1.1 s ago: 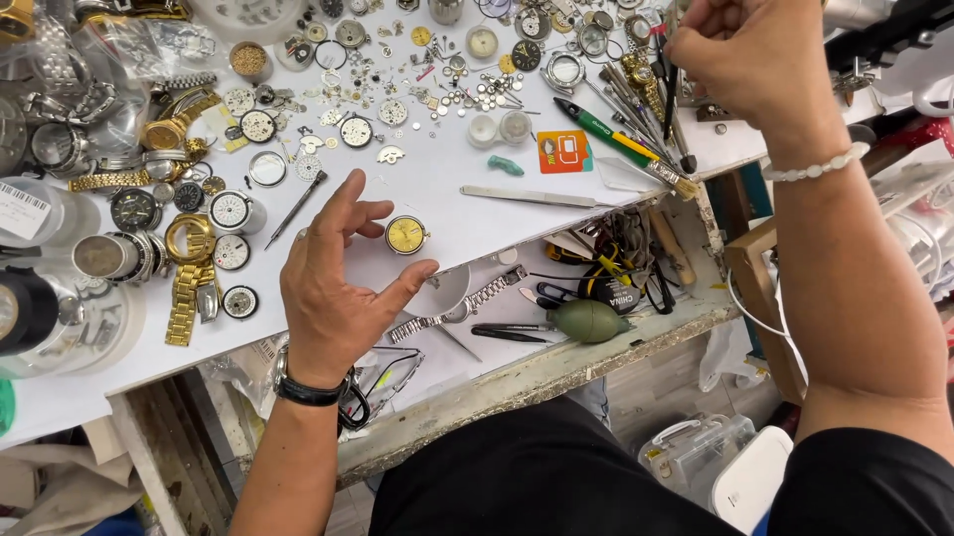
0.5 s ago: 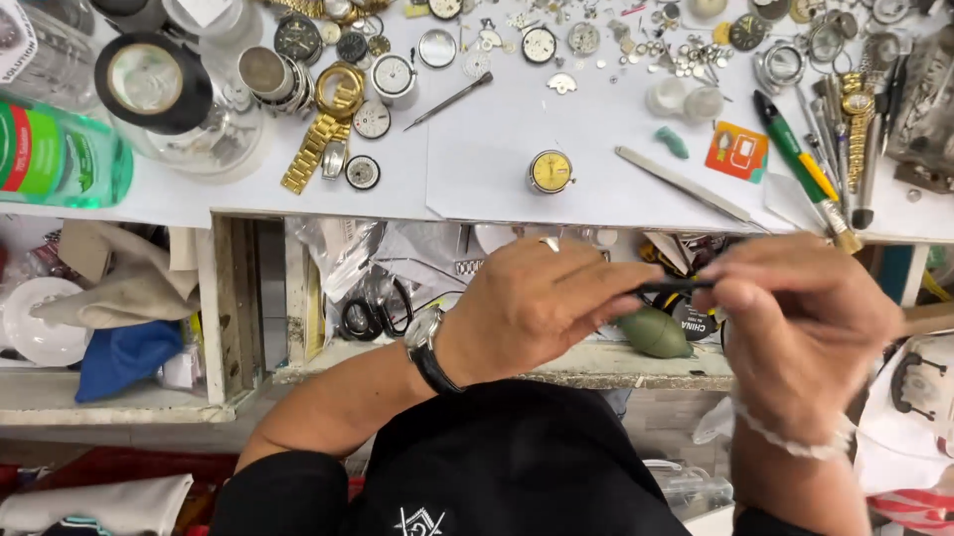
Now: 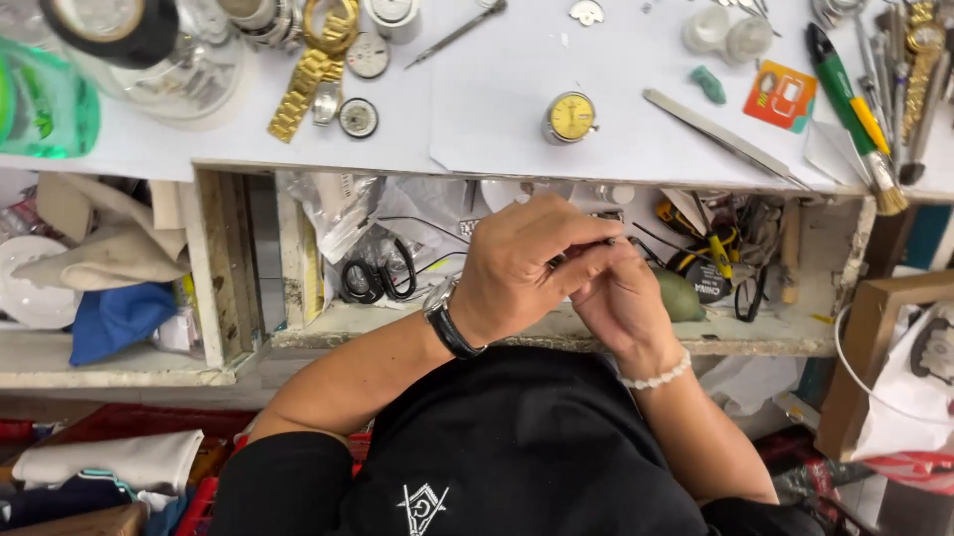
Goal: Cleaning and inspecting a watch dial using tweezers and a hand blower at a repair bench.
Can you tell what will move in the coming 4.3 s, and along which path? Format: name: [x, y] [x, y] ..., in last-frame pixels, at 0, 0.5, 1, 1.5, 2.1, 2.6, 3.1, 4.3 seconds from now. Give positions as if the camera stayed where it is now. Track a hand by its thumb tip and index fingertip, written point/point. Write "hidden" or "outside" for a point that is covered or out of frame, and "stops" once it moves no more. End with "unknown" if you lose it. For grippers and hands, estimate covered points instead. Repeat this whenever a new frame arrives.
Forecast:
thin black pen-like tool with red end: [596, 247] [591, 243] [733, 234] [647, 100] [645, 90] [640, 92] stops
left hand: [616, 249]/[617, 228] [619, 244]/[619, 221] [613, 252]/[576, 257] [588, 151]/[552, 66] [581, 136]/[547, 76] stops
right hand: [607, 238]/[595, 259] [608, 229]/[605, 237] [727, 237]/[698, 225] [633, 108]/[622, 95] [629, 95]/[620, 89] [623, 97]/[613, 91] [616, 96]/[610, 91] [609, 93]/[613, 98]

